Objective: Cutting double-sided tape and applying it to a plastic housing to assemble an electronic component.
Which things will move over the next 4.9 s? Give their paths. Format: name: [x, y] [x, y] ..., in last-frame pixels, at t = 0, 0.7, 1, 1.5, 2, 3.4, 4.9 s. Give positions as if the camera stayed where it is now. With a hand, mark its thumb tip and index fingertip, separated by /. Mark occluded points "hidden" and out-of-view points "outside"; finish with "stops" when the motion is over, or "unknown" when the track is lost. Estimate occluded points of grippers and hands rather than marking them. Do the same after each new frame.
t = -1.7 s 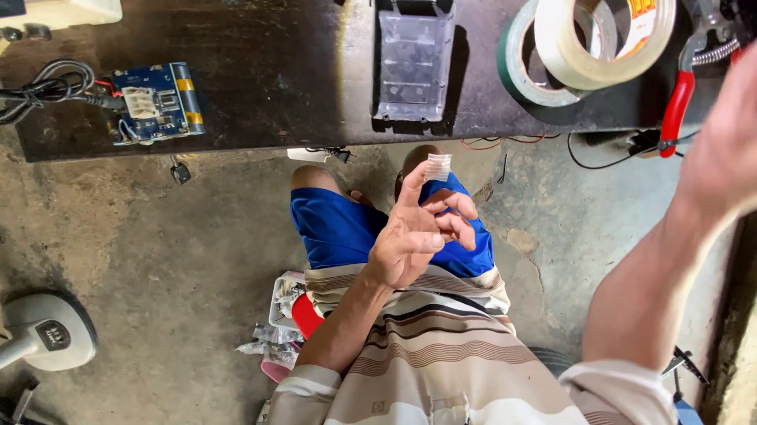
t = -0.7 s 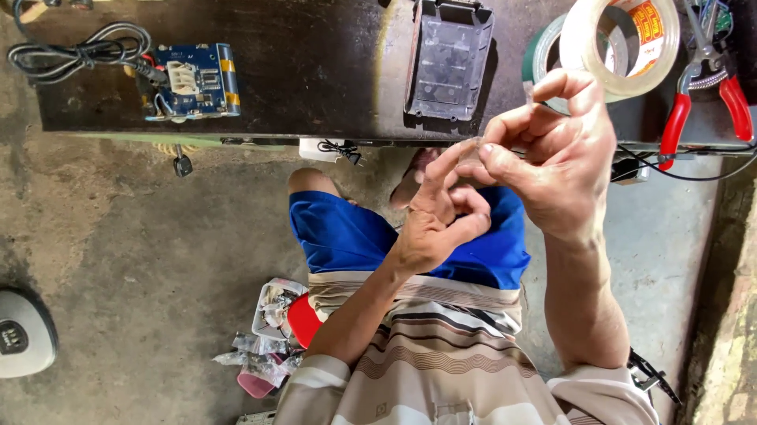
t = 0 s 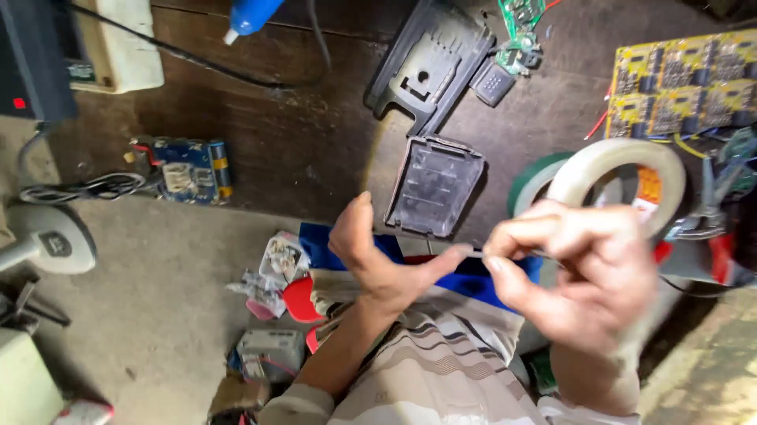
black plastic housing: [434, 187] [497, 251] [563, 257] [583, 267] [560, 255] [541, 266] [552, 279]
wide piece of striped translucent tape: [475, 251] [509, 330] [551, 341] [512, 329] [503, 269] [494, 276] [485, 290]
left hand: [464, 243]/[367, 205] [483, 344]/[442, 218] [512, 324]/[514, 200] [503, 315]/[533, 197] [492, 297]/[519, 200] [475, 308]/[530, 220] [483, 283]/[515, 239]
right hand: [491, 255]/[556, 275] [541, 328]/[649, 321] [580, 336]/[658, 389] [542, 325]/[631, 375] [533, 263]/[582, 309] [529, 275]/[595, 296] [523, 295]/[556, 329]

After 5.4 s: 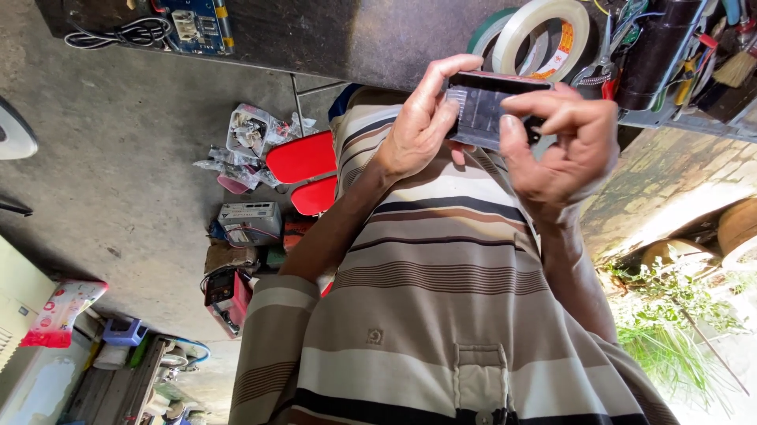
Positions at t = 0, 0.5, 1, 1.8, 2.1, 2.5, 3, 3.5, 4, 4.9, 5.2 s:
black plastic housing: [494, 110] [489, 114] [480, 115] [491, 101] [465, 109] [460, 135] [459, 140] [450, 148] [448, 152] stops
wide piece of striped translucent tape: [455, 99] [456, 88] [449, 86] [463, 72] [458, 78] [455, 103] [465, 104] [462, 110] [458, 116] hidden hidden
left hand: [460, 96]/[477, 59] [458, 83]/[455, 87] [443, 89]/[449, 84] [457, 88]/[453, 64] [445, 105]/[436, 61] [444, 119]/[439, 83] [453, 119]/[447, 82] [440, 127]/[444, 91] [438, 130]/[441, 93] [437, 134]/[439, 102] [435, 133]/[437, 101]
right hand: [512, 109]/[546, 126] [501, 104]/[539, 95] [493, 110]/[532, 107] [508, 102]/[549, 104] [480, 106]/[529, 88] [472, 97]/[501, 64] [471, 104]/[512, 70] [462, 105]/[508, 81] [463, 117]/[500, 88] [459, 120]/[496, 91] [455, 114]/[495, 88]

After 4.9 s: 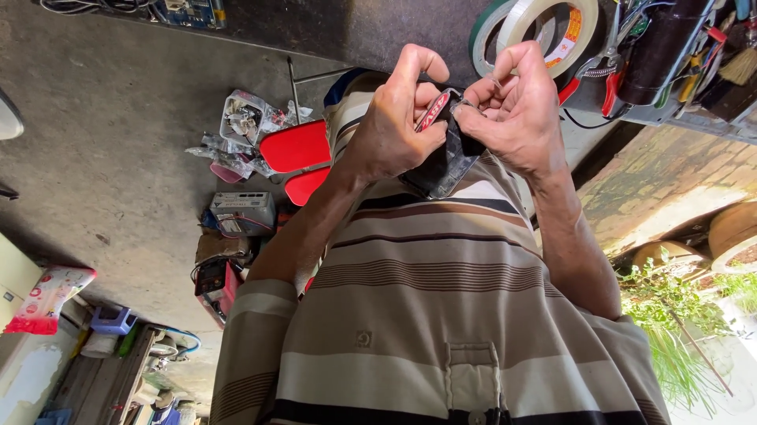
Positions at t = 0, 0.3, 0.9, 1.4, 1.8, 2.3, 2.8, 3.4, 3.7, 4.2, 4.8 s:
black plastic housing: [445, 146] [442, 145] [439, 141] [436, 138] [443, 112] [448, 121] [453, 118] [470, 110] [467, 105] [464, 98] [469, 96]
wide piece of striped translucent tape: hidden hidden hidden [447, 105] [447, 79] hidden hidden hidden hidden hidden hidden
narrow piece of translucent tape: hidden hidden hidden [489, 117] hidden hidden hidden [519, 90] [518, 87] stops
left hand: [435, 122]/[438, 87] [433, 120]/[436, 86] [429, 116]/[428, 81] [424, 117]/[427, 78] [428, 93]/[432, 61] [445, 97]/[453, 83] [450, 89]/[453, 71] [463, 113]/[473, 100] [467, 106]/[472, 90] [471, 94]/[456, 92] [465, 83]/[466, 83]
right hand: [458, 108]/[498, 78] [455, 102]/[497, 75] [455, 97]/[495, 89] [468, 106]/[497, 96] [459, 123]/[508, 74] [460, 119]/[496, 107] [463, 116]/[500, 103] [470, 100]/[511, 84] [467, 96]/[517, 92] [465, 92]/[513, 83] [465, 88]/[515, 79]

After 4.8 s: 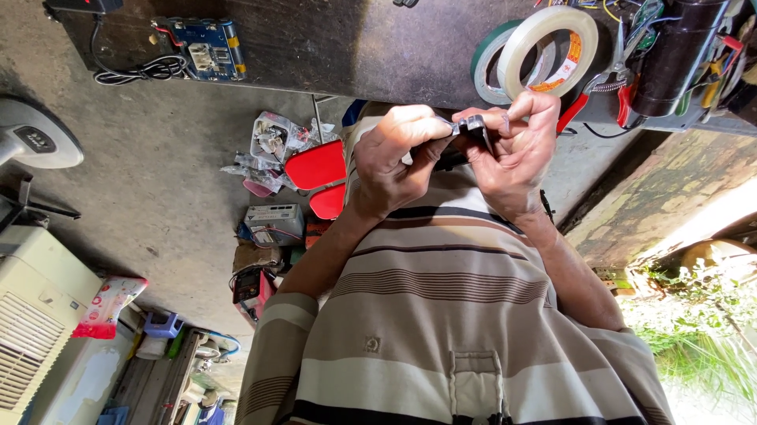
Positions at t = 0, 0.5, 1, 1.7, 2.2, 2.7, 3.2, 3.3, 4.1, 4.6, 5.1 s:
black plastic housing: [457, 139] [449, 125] [422, 112] [413, 126] [412, 132] [435, 118] [443, 127] [442, 129] [435, 125] [434, 125] [426, 138]
wide piece of striped translucent tape: hidden hidden [385, 101] [375, 122] hidden hidden hidden hidden hidden hidden [405, 177]
narrow piece of translucent tape: [506, 123] hidden hidden [485, 82] [479, 82] [489, 78] [496, 82] [493, 83] [506, 82] [509, 81] [569, 45]
left hand: [450, 131]/[450, 132] [452, 126]/[440, 89] [410, 113]/[390, 115] [431, 164]/[381, 71] [370, 93]/[437, 119] [394, 89]/[445, 121] [454, 170]/[455, 99] [452, 166]/[458, 102] [458, 147]/[429, 81] [454, 143]/[424, 88] [403, 126]/[429, 80]
right hand: [456, 130]/[501, 120] [459, 120]/[514, 84] [474, 123]/[506, 84] [469, 129]/[489, 88] [441, 152]/[484, 93] [455, 134]/[493, 84] [460, 138]/[501, 84] [456, 141]/[500, 86] [460, 135]/[514, 87] [459, 134]/[517, 85] [475, 120]/[559, 64]

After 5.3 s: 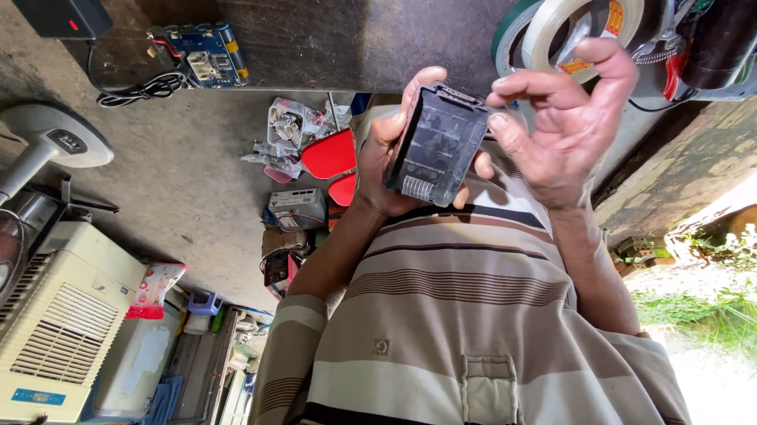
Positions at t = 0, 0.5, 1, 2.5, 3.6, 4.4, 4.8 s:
black plastic housing: [439, 145] [440, 152] [441, 151] [443, 152] [447, 143] [465, 143] [469, 140]
narrow piece of translucent tape: [570, 45] [531, 60] [533, 59] [520, 83] hidden [555, 120] [574, 115]
left hand: [409, 117]/[442, 76] [423, 103]/[450, 92] [417, 115]/[443, 92] [450, 162]/[450, 132] [466, 158]/[457, 110] [491, 155]/[464, 105] [496, 153]/[470, 99]
right hand: [496, 114]/[578, 57] [469, 129]/[539, 76] [471, 131]/[539, 76] [462, 130]/[509, 99] [470, 138]/[513, 131] [493, 136]/[498, 126] [495, 138]/[553, 126]

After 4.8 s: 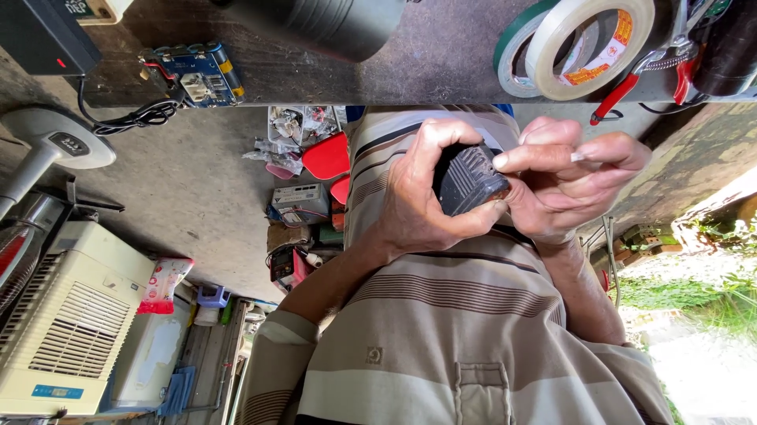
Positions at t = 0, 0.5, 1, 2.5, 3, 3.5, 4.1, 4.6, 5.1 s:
black plastic housing: [472, 178] [477, 173] [468, 186] [466, 130] [470, 123] stops
narrow piece of translucent tape: [577, 156] [603, 131] [585, 134] [516, 142] [497, 141] stops
left hand: [499, 193]/[472, 141] [505, 192]/[479, 127] [476, 196]/[484, 159] [499, 156]/[473, 101] [483, 142]/[454, 110] [486, 144]/[479, 137] [483, 138]/[492, 141] [491, 144]/[477, 134] [485, 140]/[491, 136]
right hand: [498, 176]/[556, 165] [505, 164]/[598, 144] [488, 166]/[588, 145] [529, 142]/[518, 143] [511, 141]/[500, 146] [506, 143]/[498, 147] stops

